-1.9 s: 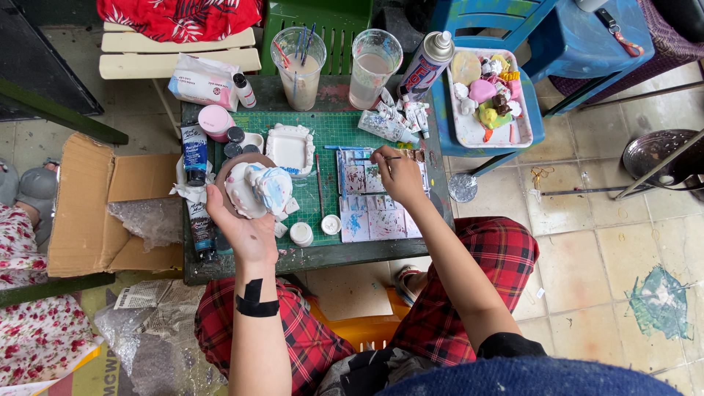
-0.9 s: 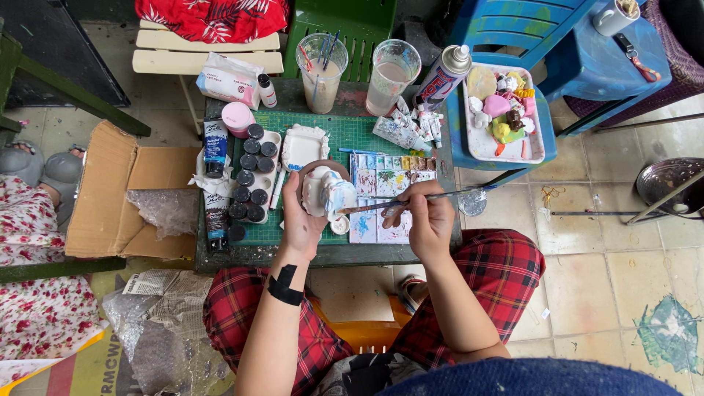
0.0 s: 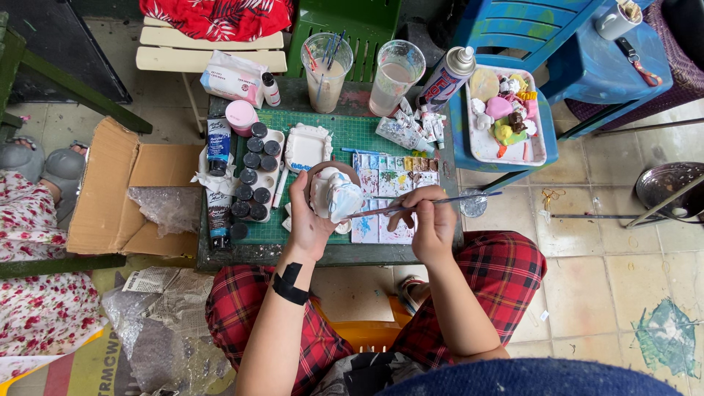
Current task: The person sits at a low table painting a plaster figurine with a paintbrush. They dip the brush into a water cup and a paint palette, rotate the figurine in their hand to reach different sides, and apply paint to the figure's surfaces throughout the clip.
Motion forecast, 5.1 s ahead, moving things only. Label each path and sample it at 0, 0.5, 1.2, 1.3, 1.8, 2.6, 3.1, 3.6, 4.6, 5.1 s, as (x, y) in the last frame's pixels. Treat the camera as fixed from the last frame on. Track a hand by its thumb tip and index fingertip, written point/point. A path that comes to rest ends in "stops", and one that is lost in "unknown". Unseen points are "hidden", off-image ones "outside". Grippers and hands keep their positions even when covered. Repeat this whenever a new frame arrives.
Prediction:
long thin paintbrush: (424, 204) (425, 195) (433, 210) (406, 211) (387, 211) (392, 204) (401, 213) (429, 241) (359, 218) (366, 223)
small white jar lid: (343, 227) (343, 227) (343, 227) (343, 227) (343, 227) (343, 227) (343, 227) (343, 227) (342, 225) (334, 248)
left hand: (299, 174)/(336, 171) (298, 173)/(336, 170) (295, 173)/(331, 167) (293, 177)/(325, 167) (293, 179)/(325, 168) (292, 182)/(321, 169) (283, 181)/(311, 168) (283, 179)/(316, 170) (255, 180)/(292, 162) (256, 181)/(293, 164)
right hand: (430, 198)/(418, 199) (438, 194)/(425, 194) (437, 212)/(429, 204) (394, 216)/(401, 210) (356, 212)/(382, 206) (361, 210)/(387, 201) (371, 223)/(395, 212) (430, 242)/(414, 237) (346, 234)/(351, 214) (352, 234)/(353, 219)

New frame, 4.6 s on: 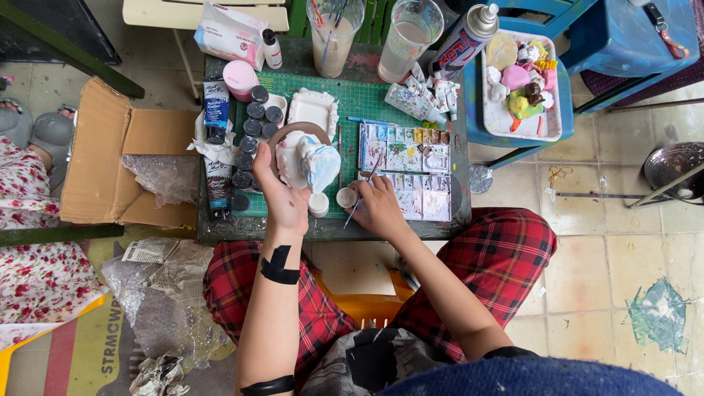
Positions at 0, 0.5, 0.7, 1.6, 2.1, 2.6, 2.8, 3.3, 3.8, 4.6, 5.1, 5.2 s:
long thin paintbrush: (363, 191) (372, 196) (443, 193) (433, 228) (428, 232) (429, 229) (428, 228) (431, 232) (436, 191) stops
small white jar lid: (347, 198) (340, 222) stops
left hand: (256, 147)/(295, 129) (257, 148)/(296, 131) (276, 143)/(321, 136) (310, 144)/(345, 143) (306, 146)/(338, 141) (305, 148)/(335, 143) (303, 149)/(334, 143) (299, 147)/(334, 143) (302, 147)/(338, 145) stops
right hand: (350, 208)/(355, 187) (356, 208)/(358, 192) (455, 198)/(424, 175) (417, 219)/(413, 212) (409, 219)/(405, 211) (413, 217)/(408, 210) (414, 218)/(410, 210) (420, 219)/(415, 213) (427, 187)/(417, 188) (430, 185)/(420, 185) stops

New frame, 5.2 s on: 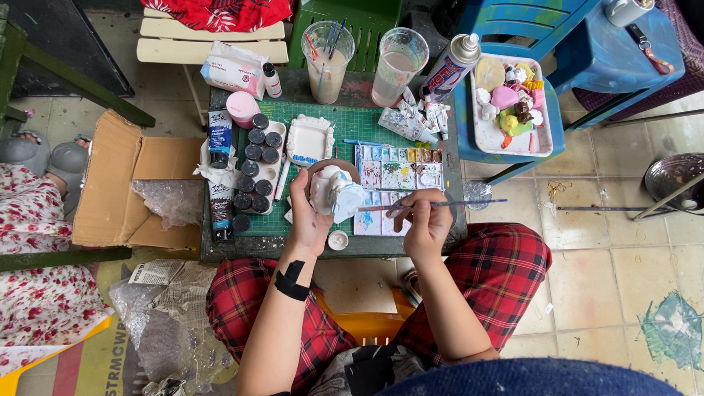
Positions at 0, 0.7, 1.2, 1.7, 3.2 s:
long thin paintbrush: (432, 205) (426, 223) (416, 161) (409, 154) (427, 194)
left hand: (299, 172)/(335, 169) (296, 171)/(333, 167) (263, 165)/(306, 158) (268, 165)/(309, 158) (291, 163)/(331, 161)
right hand: (428, 200)/(417, 200) (425, 217)/(414, 214) (405, 156)/(408, 154) (387, 149)/(388, 150) (403, 194)/(401, 189)

